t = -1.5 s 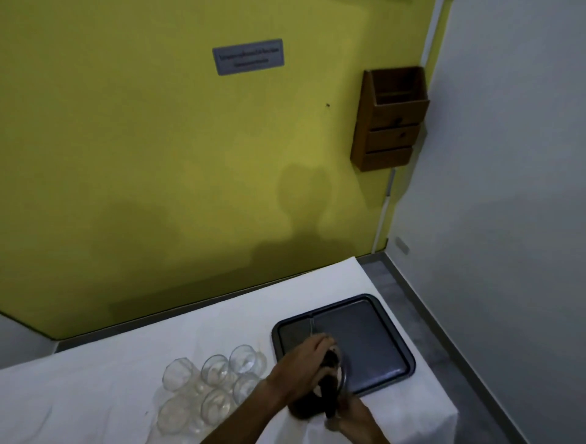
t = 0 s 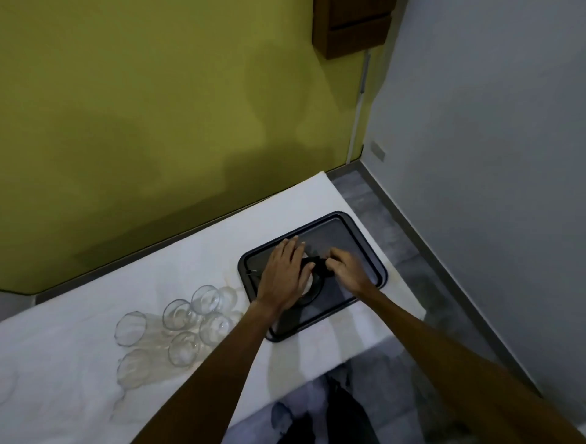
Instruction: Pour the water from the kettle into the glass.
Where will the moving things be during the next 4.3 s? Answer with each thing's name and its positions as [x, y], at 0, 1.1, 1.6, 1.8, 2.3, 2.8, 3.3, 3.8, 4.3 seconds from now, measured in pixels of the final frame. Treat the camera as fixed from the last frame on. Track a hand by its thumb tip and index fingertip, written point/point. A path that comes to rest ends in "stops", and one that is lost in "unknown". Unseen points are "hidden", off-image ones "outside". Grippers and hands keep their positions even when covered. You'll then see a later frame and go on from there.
steel gooseneck kettle with black handle: [301, 277] [297, 275] [273, 284] [269, 285] stops
left hand: [311, 263]/[302, 245] [290, 241]/[283, 238] [253, 254]/[249, 245] [246, 253]/[244, 244] [235, 256]/[239, 245] [236, 254]/[242, 247] [241, 252]/[243, 241] [255, 275]/[233, 251] [256, 278]/[234, 254]
right hand: [327, 264]/[329, 267] [302, 228]/[305, 249] [275, 233]/[282, 256] [270, 233]/[277, 258] [268, 236]/[275, 259] [267, 234]/[275, 257] stops

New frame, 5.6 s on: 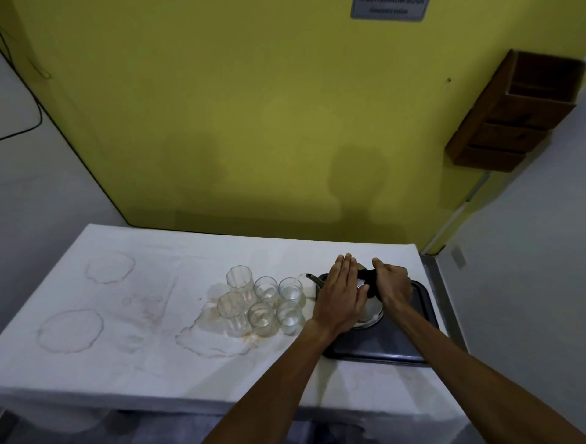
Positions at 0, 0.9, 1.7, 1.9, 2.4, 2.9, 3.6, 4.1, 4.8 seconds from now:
steel gooseneck kettle with black handle: [358, 298] [352, 298] [356, 315] [358, 317] [362, 320] stops
left hand: [363, 284]/[351, 260] [368, 287]/[358, 260] [358, 311]/[343, 285] [359, 313]/[345, 287] [366, 315]/[350, 286] [369, 314]/[355, 285] [366, 311]/[352, 282] [365, 312]/[350, 284] [364, 315]/[350, 287]
right hand: [375, 259]/[372, 280] [373, 266]/[370, 282] [363, 274]/[363, 290] [365, 274]/[366, 295] [371, 275]/[371, 294] [375, 278]/[373, 294] [372, 275]/[370, 293] [371, 276]/[371, 291] [371, 280]/[371, 295]

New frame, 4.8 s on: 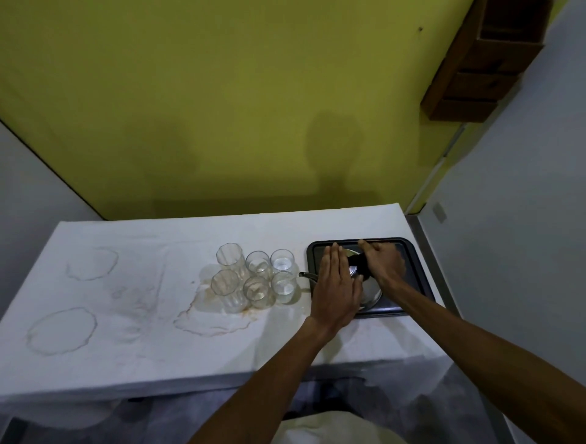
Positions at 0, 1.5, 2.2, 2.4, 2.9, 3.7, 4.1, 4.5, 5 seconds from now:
steel gooseneck kettle with black handle: [355, 279] [325, 274] [327, 277] [327, 277] [326, 276] [325, 274] [328, 273] [330, 275] [322, 279]
left hand: [357, 273]/[341, 249] [326, 265]/[306, 245] [328, 268]/[308, 245] [327, 268]/[308, 245] [325, 268]/[306, 244] [323, 266]/[305, 242] [325, 265]/[306, 242] [327, 268]/[308, 243] [338, 268]/[321, 243]
right hand: [360, 240]/[362, 255] [325, 228]/[334, 253] [329, 232]/[336, 255] [329, 231]/[338, 256] [328, 231]/[335, 255] [327, 229]/[336, 253] [327, 228]/[336, 252] [331, 230]/[339, 255] [337, 235]/[337, 255]

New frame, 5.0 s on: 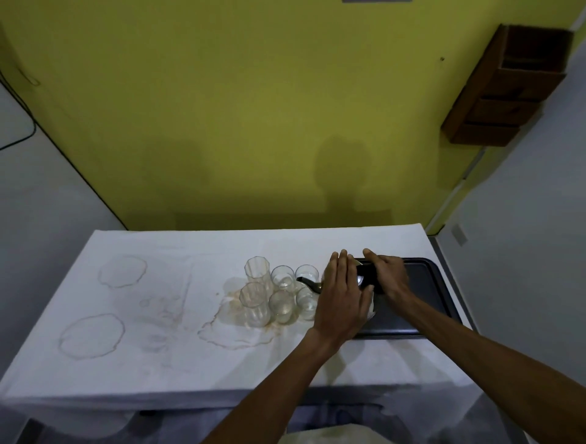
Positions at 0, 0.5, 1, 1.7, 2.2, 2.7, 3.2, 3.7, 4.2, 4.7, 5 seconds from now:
steel gooseneck kettle with black handle: [350, 292] [345, 259] [346, 269] [352, 268] [358, 265] [362, 264] [359, 258] [353, 272] [339, 235] [319, 253] [314, 256]
left hand: [369, 282]/[350, 256] [352, 239]/[332, 217] [343, 250]/[323, 230] [349, 252]/[329, 231] [354, 253]/[334, 233] [357, 249]/[337, 227] [352, 244]/[332, 225] [354, 254]/[336, 234] [361, 214]/[340, 192] [317, 229]/[298, 215] [307, 238]/[287, 221]
right hand: [364, 250]/[364, 269] [355, 208]/[357, 232] [349, 220]/[354, 247] [353, 220]/[361, 247] [357, 216]/[365, 240] [361, 215]/[369, 240] [356, 211]/[365, 236] [360, 226]/[363, 249] [360, 190]/[357, 212] [322, 201]/[326, 225] [311, 207]/[320, 232]

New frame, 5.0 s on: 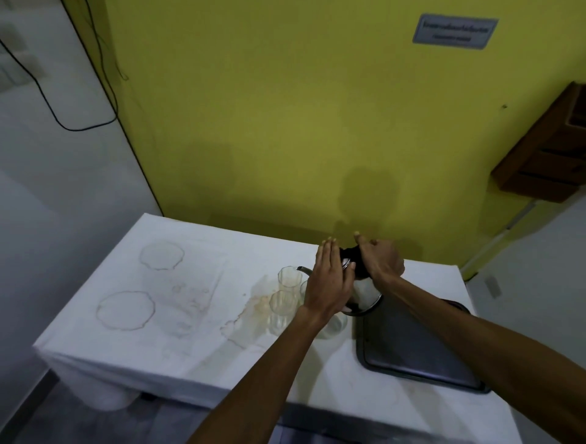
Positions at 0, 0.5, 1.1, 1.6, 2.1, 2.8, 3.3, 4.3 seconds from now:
steel gooseneck kettle with black handle: [353, 280] [357, 279] [362, 271] [361, 265] [362, 264] [363, 263] [366, 263] [363, 275]
left hand: [350, 261]/[333, 241] [350, 264]/[333, 243] [353, 258]/[335, 237] [350, 253]/[332, 233] [350, 253]/[331, 233] [353, 251]/[334, 230] [355, 250]/[336, 230] [363, 253]/[345, 233]
right hand: [358, 232]/[361, 258] [356, 229]/[365, 257] [356, 221]/[370, 247] [353, 214]/[368, 239] [352, 213]/[369, 238] [355, 212]/[369, 237] [356, 210]/[372, 237] [371, 222]/[374, 249]

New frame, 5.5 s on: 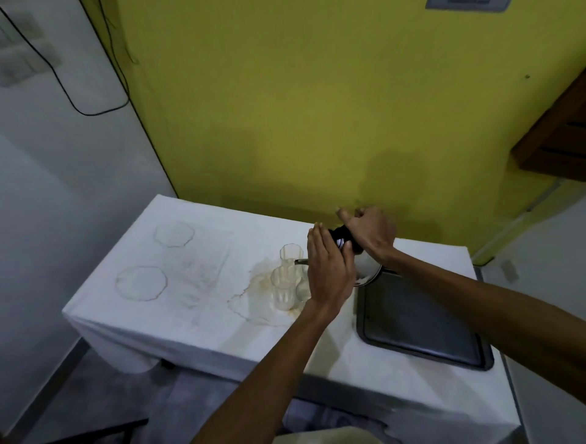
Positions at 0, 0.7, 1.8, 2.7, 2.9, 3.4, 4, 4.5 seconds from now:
left hand: [346, 242]/[320, 227] [344, 243]/[320, 227] [343, 242]/[319, 226] [342, 239]/[317, 224] [342, 240]/[317, 224] [341, 240]/[316, 224] [342, 242]/[317, 226] [354, 254]/[325, 230]

